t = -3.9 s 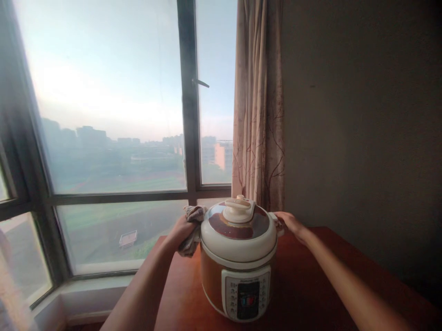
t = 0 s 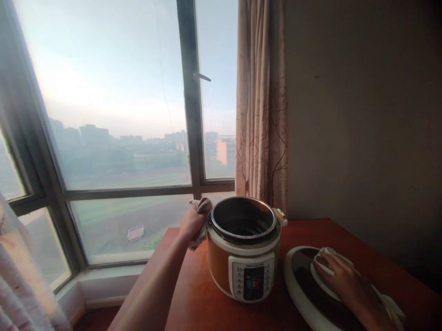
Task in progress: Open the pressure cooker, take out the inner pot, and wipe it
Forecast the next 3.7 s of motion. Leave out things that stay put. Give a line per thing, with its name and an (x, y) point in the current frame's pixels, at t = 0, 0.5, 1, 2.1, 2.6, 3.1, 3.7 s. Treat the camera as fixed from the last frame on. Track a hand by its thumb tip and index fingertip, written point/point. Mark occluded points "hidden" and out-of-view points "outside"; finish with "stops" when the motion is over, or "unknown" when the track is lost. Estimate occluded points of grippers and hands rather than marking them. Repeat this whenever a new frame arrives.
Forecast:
patterned cleaning cloth: (201, 217) (201, 217) (200, 219) (204, 198) (210, 203) (213, 193) (214, 190)
white and brown cooker lid: (341, 279) (334, 289) (331, 285) stops
orange and white pressure cooker body: (244, 261) (244, 261) (244, 261) (244, 261) (240, 248) (237, 228) (239, 215)
black inner pot: (244, 219) (244, 219) (244, 219) (244, 219) (238, 210) (235, 198) (236, 194)
left hand: (206, 213)/(207, 212) (206, 211)/(207, 212) (203, 217)/(205, 211) (206, 202)/(204, 201) (210, 211)/(211, 204) (214, 199)/(214, 194) (214, 196)/(214, 191)

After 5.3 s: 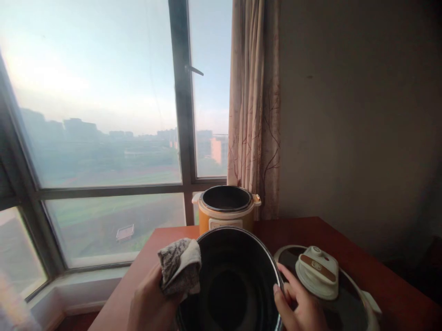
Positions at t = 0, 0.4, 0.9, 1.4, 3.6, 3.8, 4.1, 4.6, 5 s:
patterned cleaning cloth: hidden (187, 274) (186, 266) (186, 259) (242, 279) (228, 310) (226, 313) (223, 317) (226, 320)
black inner pot: (229, 285) (232, 291) (229, 287) (226, 280) (225, 274) (225, 277) (223, 280) stops
right hand: (275, 284)/(273, 264) (273, 288)/(272, 273) (269, 278)/(270, 265) (262, 270)/(263, 258) (266, 270)/(262, 262) (265, 270)/(261, 263) (264, 269)/(260, 259) (228, 310)/(220, 288) (220, 315)/(217, 322)

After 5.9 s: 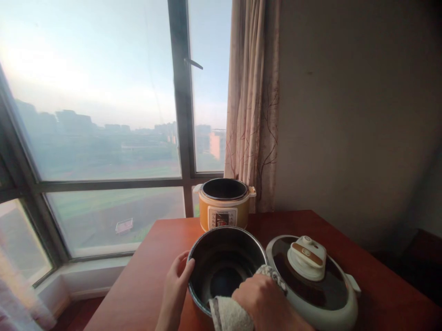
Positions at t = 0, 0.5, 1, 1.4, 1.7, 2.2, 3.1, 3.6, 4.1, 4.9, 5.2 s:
patterned cleaning cloth: (243, 305) (239, 300) (237, 296) (240, 295) (240, 296) (237, 293) (239, 292) (236, 292) stops
left hand: (197, 260)/(194, 253) (205, 281)/(196, 260) (206, 278)/(201, 256) (196, 268)/(204, 243) (196, 264)/(203, 244) (203, 279)/(195, 258) (192, 255)/(200, 248) (199, 282)/(196, 261) (195, 267)/(202, 250) (201, 286)/(202, 272) (198, 287)/(202, 281)
right hand: (235, 317)/(242, 311) (233, 308)/(238, 306) (229, 296)/(235, 303) (235, 300)/(243, 304) (235, 303)/(244, 306) (230, 305)/(240, 302) (234, 291)/(242, 302) (233, 286)/(234, 302) (233, 292)/(237, 309) stops

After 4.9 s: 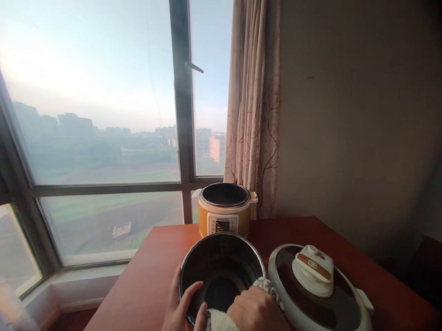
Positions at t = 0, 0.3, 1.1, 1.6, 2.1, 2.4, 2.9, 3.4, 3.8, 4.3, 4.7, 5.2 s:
left hand: (199, 302)/(201, 286) (196, 304)/(201, 296) (186, 267)/(195, 259) (197, 306)/(204, 298) (195, 300)/(197, 312) (196, 285)/(192, 295) (188, 279)/(197, 270) (207, 310)/(209, 316) (199, 296)/(200, 317) (190, 279)/(194, 295) (201, 313)/(204, 290) (206, 321)/(206, 326)
right hand: (231, 307)/(238, 325) (232, 309)/(237, 327) (235, 307)/(240, 325) (237, 306)/(239, 327) (237, 307)/(236, 326) (241, 315)/(244, 327) (247, 304)/(251, 323) (242, 307)/(246, 323) (235, 313)/(243, 323) (236, 314)/(245, 321) (238, 311)/(245, 322) (235, 320)/(244, 321)

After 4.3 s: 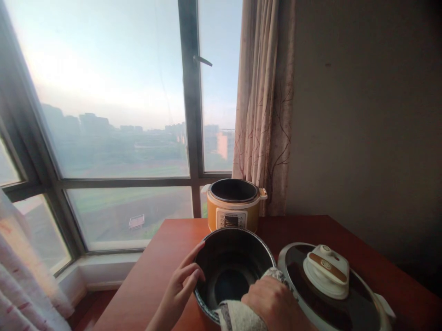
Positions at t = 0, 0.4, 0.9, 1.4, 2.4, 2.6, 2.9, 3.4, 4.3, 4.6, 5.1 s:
left hand: (199, 270)/(204, 286) (211, 303)/(213, 281) (216, 311)/(215, 316) (201, 271)/(201, 293) (201, 291)/(206, 288) (198, 282)/(205, 273) (197, 266)/(203, 257) unknown
right hand: (245, 307)/(254, 315) (246, 305)/(254, 316) (244, 313)/(253, 314) (252, 312)/(258, 314) (255, 313)/(260, 317) (252, 310)/(260, 316) (248, 309)/(258, 317) (238, 308)/(241, 312) (246, 320)/(253, 317) (242, 315)/(251, 316) (233, 306)/(241, 313)

